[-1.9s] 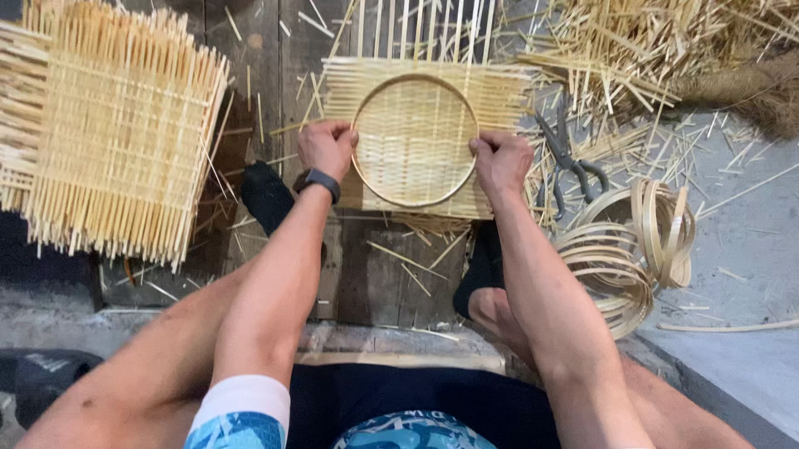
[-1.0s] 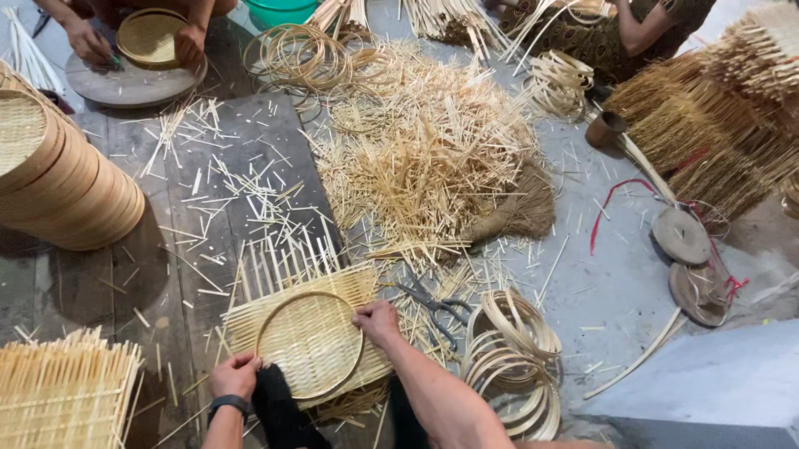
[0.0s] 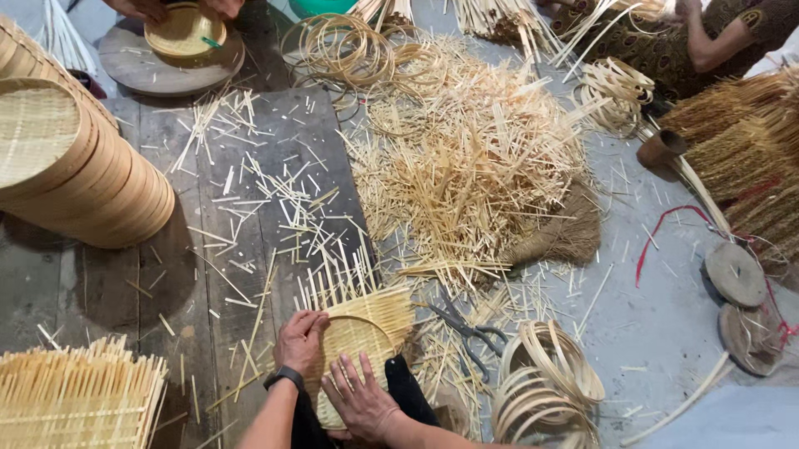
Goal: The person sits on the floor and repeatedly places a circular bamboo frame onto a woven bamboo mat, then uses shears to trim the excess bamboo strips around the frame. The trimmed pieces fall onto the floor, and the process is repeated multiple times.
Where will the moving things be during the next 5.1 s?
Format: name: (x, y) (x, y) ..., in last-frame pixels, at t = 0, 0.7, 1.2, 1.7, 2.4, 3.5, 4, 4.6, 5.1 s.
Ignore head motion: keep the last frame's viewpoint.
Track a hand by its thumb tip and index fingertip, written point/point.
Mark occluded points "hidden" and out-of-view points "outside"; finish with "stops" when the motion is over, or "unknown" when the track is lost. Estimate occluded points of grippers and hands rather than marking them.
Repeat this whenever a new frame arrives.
round bamboo hoop frame: (350, 370) (351, 377) (346, 384) (349, 385) (336, 356) (339, 369) (343, 371) (347, 375) (346, 377)
woven bamboo mat: (353, 362) (352, 372) (346, 381) (349, 384) (338, 355) (339, 368) (343, 369) stops
round wooden mold with block handle: hidden hidden hidden hidden (335, 356) (342, 370) (346, 370) stops
large metal shears: (464, 332) (464, 332) (464, 332) (464, 332) (464, 332) (393, 348) (396, 350) (396, 343) (390, 342)
left hand: (321, 321)/(322, 318) (326, 327)/(328, 327) (325, 325)/(321, 331) (341, 348)/(321, 343) (314, 365)/(299, 351) (358, 381)/(322, 341) (355, 387)/(329, 344) (344, 399)/(352, 341) (369, 379)/(314, 363)
right hand: (327, 437)/(325, 377) (345, 326)/(345, 320) (350, 327)/(355, 325) (383, 325)/(381, 322) (460, 373)/(475, 343) (407, 369)/(419, 343) (411, 364)/(424, 351) (411, 353)/(422, 339) (404, 361)/(417, 340)

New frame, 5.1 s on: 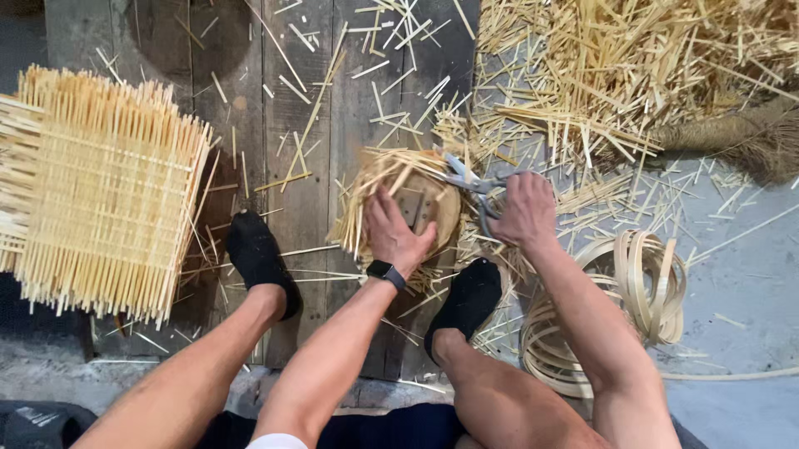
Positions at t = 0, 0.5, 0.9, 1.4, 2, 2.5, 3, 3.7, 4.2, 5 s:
round bamboo hoop frame: (409, 213) (411, 218) (406, 221) (402, 216) (406, 215) (408, 218) (403, 219) (402, 215) (413, 227) (415, 230)
woven bamboo mat: (404, 213) (406, 218) (402, 221) (402, 215) (406, 214) (408, 218) (403, 219) (402, 215) (413, 227) (415, 230)
round wooden mold with block handle: (415, 210) (416, 220) (411, 224) (405, 218) (408, 215) (410, 219) (406, 221) (404, 217) (412, 233) (414, 235)
large metal shears: (478, 187) (469, 185) (463, 185) (477, 193) (480, 194) (482, 198) (462, 186) (494, 155) (564, 153) (564, 153)
left hand: (435, 225)/(379, 183) (421, 248)/(405, 181) (404, 254)/(419, 189) (418, 239)/(410, 185) (438, 234)/(419, 194) (426, 254)/(432, 208) (410, 264)/(436, 222) (419, 258)/(428, 192) (412, 181)/(400, 159) (372, 200)/(369, 204)
right hand: (486, 211)/(514, 195) (490, 199)/(511, 192) (481, 198)/(499, 174) (484, 205)/(504, 187) (508, 203)/(513, 185) (500, 199)/(507, 189) (492, 199)/(505, 186) (515, 186)/(521, 192) (489, 229)/(496, 225) (462, 245)/(464, 240)

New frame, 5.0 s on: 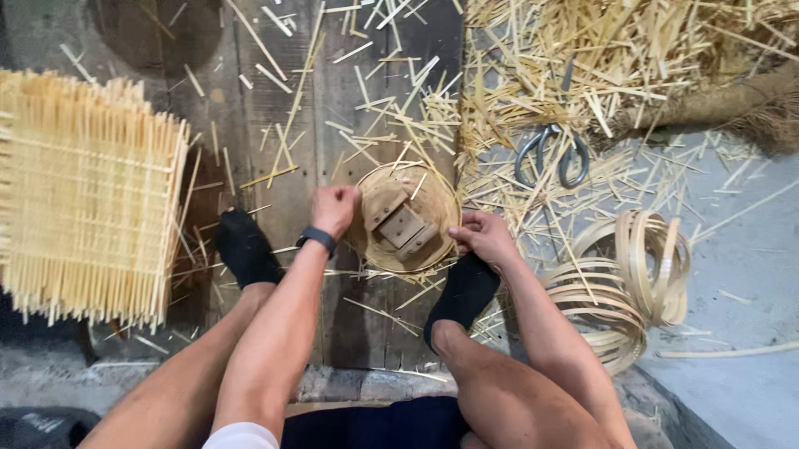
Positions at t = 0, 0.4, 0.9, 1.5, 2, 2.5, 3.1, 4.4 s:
round bamboo hoop frame: (403, 217) (405, 220) (408, 197) (397, 204) (367, 216) hidden hidden hidden
woven bamboo mat: (403, 217) (405, 220) (408, 197) (397, 204) (367, 216) hidden hidden hidden
round wooden mold with block handle: (402, 222) (403, 222) (408, 199) (407, 212) (468, 210) (445, 217) (402, 174) (396, 163)
woven bamboo mat: (85, 197) (85, 197) (85, 197) (85, 197) (85, 197) (85, 197) (75, 184) (60, 186)
left hand: (357, 188)/(355, 192) (358, 203)/(350, 197) (379, 232)/(383, 231) (365, 191)/(373, 174) (321, 208)/(320, 222) (407, 176)/(409, 192) (207, 185)/(151, 161) (134, 200)/(114, 184)
right hand: (452, 231)/(453, 226) (454, 224)/(456, 223) (446, 230)/(442, 232) (396, 235)/(420, 170) (481, 237)/(499, 174) (470, 233)/(470, 179) (447, 199)/(438, 197) (453, 205)/(445, 207)

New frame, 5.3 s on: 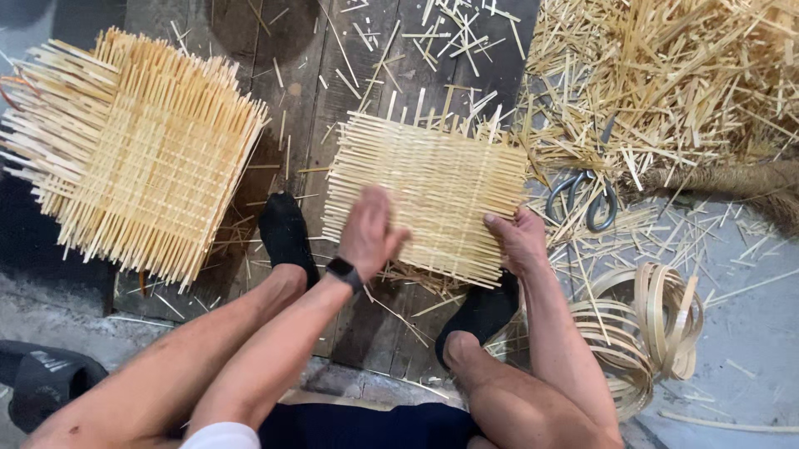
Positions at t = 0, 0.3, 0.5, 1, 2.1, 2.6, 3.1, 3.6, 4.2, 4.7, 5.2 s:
round bamboo hoop frame: hidden hidden hidden hidden (574, 335) (470, 345) (471, 210) (457, 168) (443, 170) (443, 171) (441, 177)
left hand: (408, 240)/(387, 204) (405, 225)/(378, 185) (406, 241)/(411, 192) (418, 253)/(442, 208) (580, 246)/(586, 214) (447, 150)/(435, 227) (375, 106)/(388, 133) (369, 84)/(364, 121) (380, 150)/(379, 147) (384, 155)/(381, 151) (385, 164)/(381, 158)
right hand: (487, 217)/(489, 205) (484, 213)/(487, 201) (482, 214)/(484, 203) (611, 244)/(620, 239) (663, 277)/(691, 249) (441, 232)/(456, 234) (642, 169)/(576, 173) (593, 163)/(549, 192) (506, 171)/(515, 163) (503, 174)/(510, 169) (501, 181)/(509, 177)

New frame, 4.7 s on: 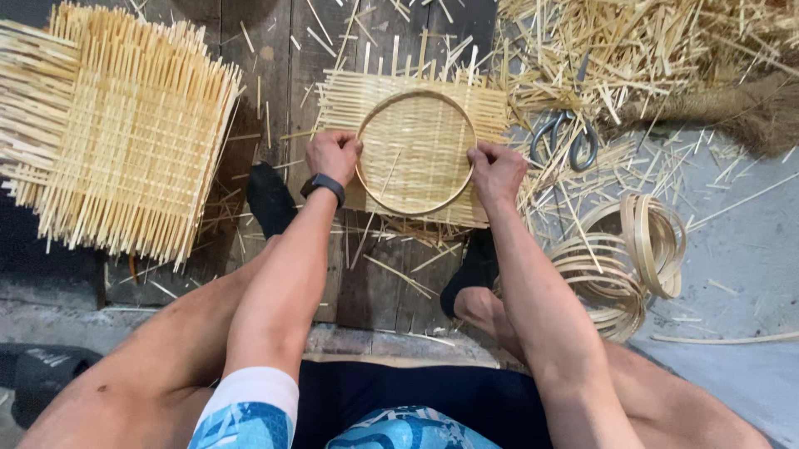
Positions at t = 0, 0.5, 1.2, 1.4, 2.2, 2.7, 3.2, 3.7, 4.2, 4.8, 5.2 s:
round wooden mold with block handle: hidden hidden hidden hidden hidden hidden (438, 162) (405, 167) (407, 176) (439, 164) (434, 153)
large metal shears: (569, 118) (569, 118) (569, 118) (569, 118) (569, 118) (569, 118) (569, 118) (569, 118) (569, 118) (571, 153) (566, 187)
woven bamboo mat: (413, 146) (413, 146) (413, 146) (420, 146) (414, 156) (417, 159) (454, 138) (415, 171) (418, 171) (447, 167) (440, 156)
round bamboo hoop frame: (416, 152) (415, 159) (411, 164) (425, 159) (416, 166) (417, 166) (450, 141) (406, 170) (407, 176) (435, 164) (431, 152)
left hand: (357, 142)/(353, 137) (358, 150)/(354, 145) (355, 154)/(350, 147) (403, 109)/(398, 92) (414, 102)/(412, 109) (408, 91)/(411, 105) (441, 141)/(425, 120) (388, 188)/(383, 167) (429, 198)/(387, 151) (447, 186)/(416, 117) (451, 175)/(408, 112)
right hand: (473, 151)/(479, 145) (472, 157)/(479, 153) (466, 160)/(473, 155) (399, 207)/(417, 158) (434, 104)/(432, 107) (459, 111)/(459, 136) (576, 111)/(580, 119) (551, 183)/(559, 181) (566, 169)/(565, 166) (538, 183)/(564, 179) (529, 199)/(534, 198)

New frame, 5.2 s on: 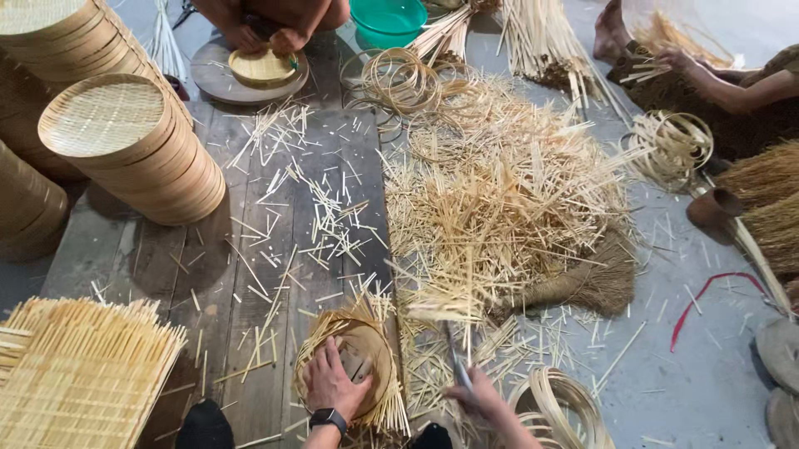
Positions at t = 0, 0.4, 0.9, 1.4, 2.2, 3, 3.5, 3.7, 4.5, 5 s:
round wooden mold with block handle: (352, 363) (360, 385) (364, 396) (351, 398) (348, 403) (347, 407) (349, 411) (344, 412) (352, 405) (350, 412)
large metal shears: (458, 365) (413, 379) (422, 368) (409, 365) (405, 366) stops
woven bamboo mat: (350, 363) (356, 385) (360, 400) (348, 399) (343, 403) (342, 405) (346, 408) (344, 408) (352, 405) (349, 413)
round bamboo hoop frame: (350, 363) (356, 384) (359, 397) (348, 399) (346, 401) (345, 405) (348, 410) (344, 411) (352, 405) (349, 413)
left hand: (370, 378)/(327, 336) (372, 398)/(339, 348) (365, 421)/(358, 361) (377, 416)/(348, 365) (376, 407)/(341, 377) (370, 432)/(362, 390) outside/(371, 405) (372, 438)/(363, 382) (367, 447)/(367, 379) (369, 443)/(360, 381)
right hand: (447, 385)/(454, 384) (415, 388)/(434, 379) (438, 385)/(442, 365) (421, 388)/(433, 363) (422, 386)/(433, 362) (428, 390)/(437, 374) (428, 390)/(434, 371) (419, 391)/(428, 372) (425, 389)/(435, 367) (427, 396)/(434, 367)

